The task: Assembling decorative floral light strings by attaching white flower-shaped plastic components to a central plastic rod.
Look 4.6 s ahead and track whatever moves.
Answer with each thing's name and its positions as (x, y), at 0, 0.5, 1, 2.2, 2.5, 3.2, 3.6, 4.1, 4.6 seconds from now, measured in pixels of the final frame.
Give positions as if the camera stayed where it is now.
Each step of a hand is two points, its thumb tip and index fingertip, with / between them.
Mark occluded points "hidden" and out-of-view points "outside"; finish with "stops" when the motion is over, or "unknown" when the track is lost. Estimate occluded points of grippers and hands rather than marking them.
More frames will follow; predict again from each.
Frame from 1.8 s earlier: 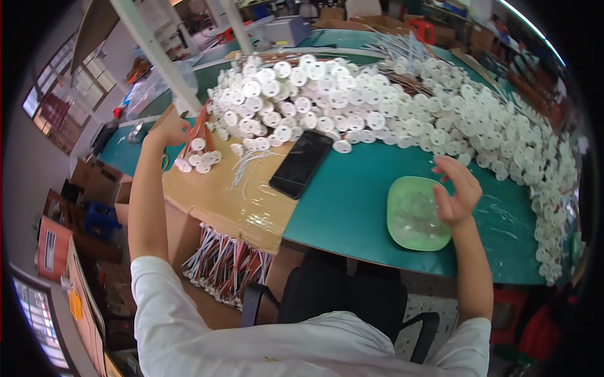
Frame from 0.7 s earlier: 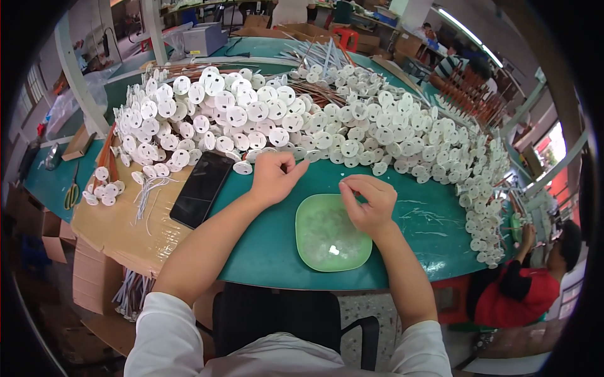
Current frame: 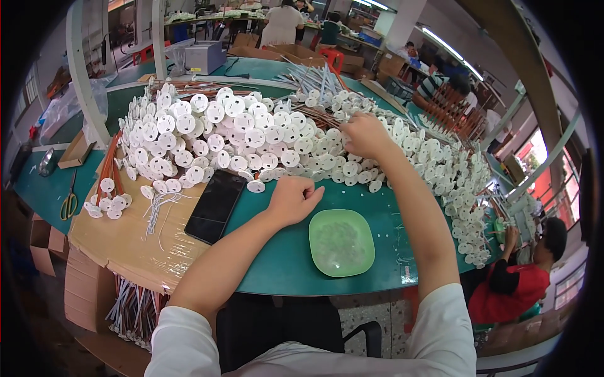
LED strip with white round base: hidden (353, 183) (324, 155) (331, 151) (333, 154) (325, 145) (277, 128) (253, 152) (255, 151)
left hand: (321, 192)/(304, 199) (346, 208)/(347, 172) (334, 212)/(346, 187) (338, 211)/(351, 188) (339, 209)/(349, 187) (342, 215)/(352, 190) (326, 182)/(326, 159) (330, 185)/(320, 164) (332, 187)/(322, 167)
right hand: (354, 143)/(345, 132) (354, 192)/(357, 175) (343, 213)/(341, 196) (352, 206)/(351, 195) (350, 205)/(350, 195) (354, 205)/(352, 197) (337, 239)/(335, 224) (334, 248)/(330, 245) (336, 248)/(335, 244)

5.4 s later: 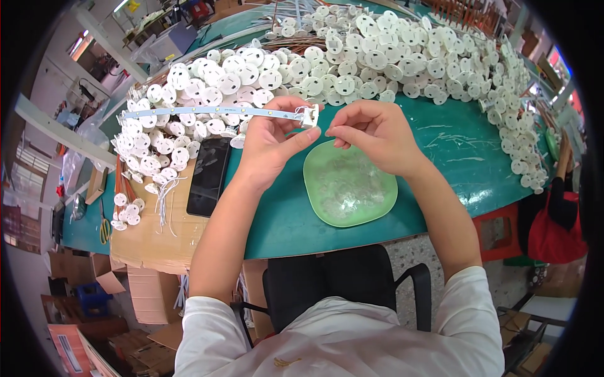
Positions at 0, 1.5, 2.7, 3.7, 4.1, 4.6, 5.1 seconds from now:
LED strip with white round base: (223, 110) (234, 122) (241, 125) (246, 126) (237, 125) (227, 123) (234, 112)
left hand: (317, 133)/(308, 107) (321, 148)/(312, 114) (319, 147)/(308, 114) (316, 148)/(304, 117) (317, 154)/(303, 128) stops
right hand: (336, 132)/(334, 128) (335, 139)/(338, 134) (333, 139)/(330, 136) (331, 144)/(332, 141) (332, 150)/(326, 142) (330, 150)/(324, 142) (328, 156)/(324, 150)

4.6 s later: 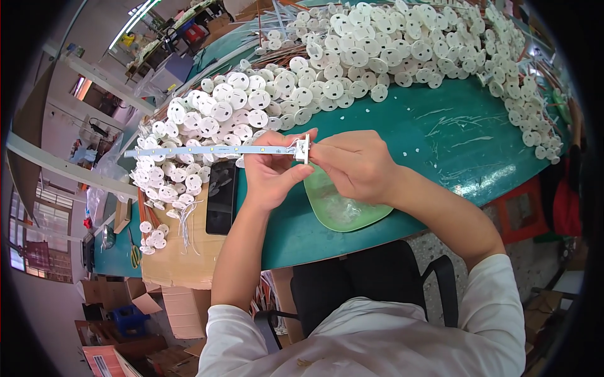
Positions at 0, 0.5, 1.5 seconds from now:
LED strip with white round base: (223, 150) (227, 138) hidden
left hand: (310, 169)/(293, 146) (310, 169)/(298, 145) (141, 227)/(142, 236)
right hand: (324, 158)/(315, 153) (323, 164)/(317, 160) (327, 150)/(335, 155)

